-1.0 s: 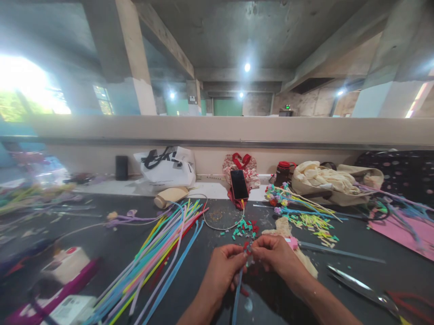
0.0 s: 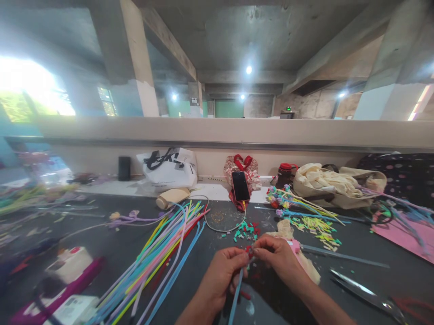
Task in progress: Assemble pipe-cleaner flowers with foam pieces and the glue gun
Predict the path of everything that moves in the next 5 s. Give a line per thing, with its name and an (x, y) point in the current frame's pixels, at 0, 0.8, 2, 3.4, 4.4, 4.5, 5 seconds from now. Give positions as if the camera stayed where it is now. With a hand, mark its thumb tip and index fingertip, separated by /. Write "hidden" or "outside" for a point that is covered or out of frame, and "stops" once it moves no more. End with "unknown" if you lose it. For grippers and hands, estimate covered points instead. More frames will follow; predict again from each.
blue pipe cleaner with red tip: (237, 289) (239, 289) (235, 291) (232, 295) (242, 282) (242, 282) (246, 283)
left hand: (251, 255)/(249, 261) (250, 251)/(250, 266) (253, 259)/(254, 272) (251, 258)/(250, 275) (250, 251)/(253, 267) stops
right hand: (253, 253)/(254, 256) (251, 250)/(255, 262) (259, 251)/(257, 254) (259, 264)/(254, 266) (257, 256)/(250, 242) (257, 256)/(250, 242) (255, 254)/(250, 249)

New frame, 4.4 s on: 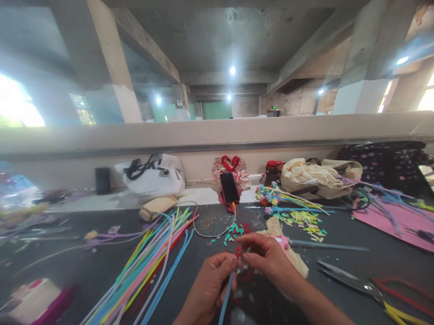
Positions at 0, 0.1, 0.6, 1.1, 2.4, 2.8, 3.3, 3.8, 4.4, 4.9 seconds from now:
blue pipe cleaner with red tip: (229, 291) (229, 290) (233, 291) (236, 292) (231, 285) (224, 286) (227, 289) (228, 288) (231, 290) (239, 287)
right hand: (243, 261)/(236, 247) (242, 260)/(236, 246) (241, 258)/(236, 254) (245, 251)/(236, 247) (241, 254)/(234, 248) (241, 262)/(235, 248) (239, 262)/(238, 260) (239, 256)/(233, 257) (237, 260)/(229, 260) (239, 253)/(236, 252)

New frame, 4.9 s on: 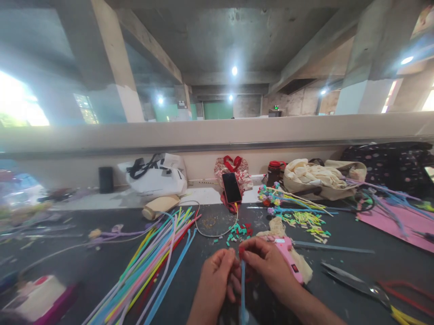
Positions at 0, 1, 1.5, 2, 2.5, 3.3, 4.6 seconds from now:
blue pipe cleaner with red tip: (243, 287) (227, 296) (226, 293) (225, 299) (225, 300) (224, 293) (237, 274)
left hand: (238, 249)/(240, 266) (246, 263)/(247, 266) (242, 257)/(243, 274) (244, 263)/(242, 274) (247, 263)/(244, 269) (240, 258)/(241, 263) (243, 264)/(244, 269)
right hand: (243, 254)/(240, 252) (245, 265)/(242, 259) (244, 269)/(238, 251) (244, 262)/(243, 261) (244, 259)/(243, 262) (243, 255)/(237, 251) (243, 259)/(241, 264)

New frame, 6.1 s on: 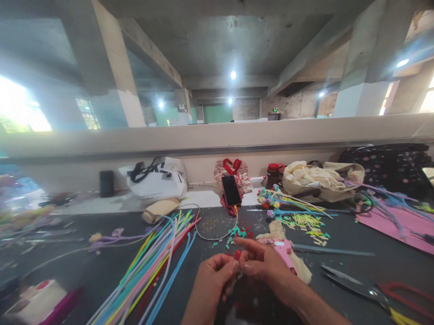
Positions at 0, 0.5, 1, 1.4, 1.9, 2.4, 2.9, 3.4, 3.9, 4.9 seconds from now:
blue pipe cleaner with red tip: (229, 287) (235, 291) (233, 296) (232, 300) (225, 295) (229, 294) (239, 273) stops
left hand: (240, 261)/(237, 274) (238, 256)/(246, 265) (245, 265)/(251, 276) (245, 266)/(246, 277) (238, 263)/(242, 273) (240, 259)/(245, 273) (243, 268)/(239, 267) (242, 266)/(241, 266) (239, 268)/(241, 270) (241, 269)/(244, 274)
right hand: (244, 269)/(236, 248) (250, 255)/(247, 256) (244, 263)/(243, 262) (242, 264)/(242, 264) (248, 248)/(240, 249) (245, 268)/(242, 264) (245, 274)/(237, 259) (245, 271)/(240, 263) (244, 273)/(239, 258) (245, 266)/(245, 267)

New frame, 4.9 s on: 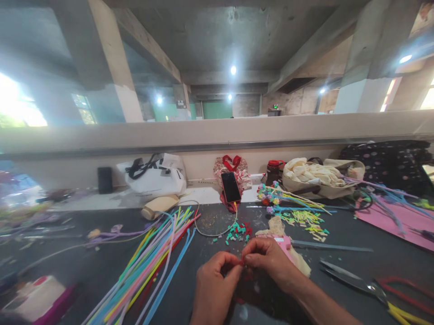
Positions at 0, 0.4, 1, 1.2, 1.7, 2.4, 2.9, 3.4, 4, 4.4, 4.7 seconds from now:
blue pipe cleaner with red tip: (240, 271) (241, 271) (223, 285) (228, 288) (227, 296) (216, 291) (210, 297) (215, 296) (215, 296) (214, 297) (210, 294)
left hand: (241, 265)/(243, 270) (243, 267)/(245, 271) (238, 258)/(235, 258) (242, 260)/(239, 265) (245, 265)/(242, 275) (231, 251)/(229, 258) (224, 247)/(224, 253) (231, 250)/(229, 257) (231, 249)/(230, 258) (230, 249)/(228, 255) (226, 246)/(224, 253)
right hand: (245, 262)/(244, 263) (244, 264)/(244, 263) (245, 247)/(240, 250) (243, 260)/(238, 254) (244, 264)/(240, 260) (253, 238)/(248, 238) (253, 255)/(258, 267) (251, 268)/(250, 273) (248, 275)/(248, 279) (255, 256)/(251, 258) (250, 275)/(246, 277)

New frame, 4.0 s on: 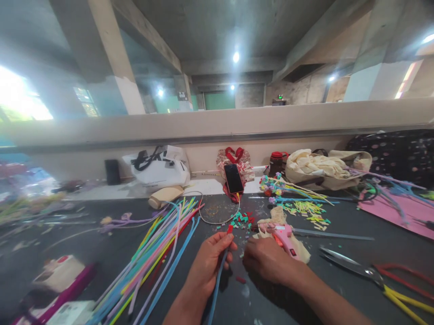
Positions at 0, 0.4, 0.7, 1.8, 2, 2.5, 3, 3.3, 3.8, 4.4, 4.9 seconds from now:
small clear plastic piece: hidden hidden hidden (236, 236) (238, 236) (236, 246) (240, 249) (240, 243) (241, 244) (247, 249) hidden
left hand: (233, 235)/(232, 243) (232, 234)/(231, 240) (229, 232)/(227, 238) (226, 233)/(229, 234) (232, 235)/(235, 238) (237, 240)/(236, 250) (240, 245)/(241, 257) (236, 239)/(237, 245) (232, 239)/(234, 246) (228, 236)/(230, 241) (230, 238)/(233, 244)
right hand: (249, 258)/(250, 262) (256, 242)/(252, 243) (251, 259)/(248, 260) (241, 241)/(235, 239) (242, 241)/(238, 236) (238, 243)/(238, 246) (242, 247)/(243, 249) (242, 238)/(244, 242) (249, 240)/(247, 242) (258, 257)/(256, 262) (240, 254)/(235, 253)

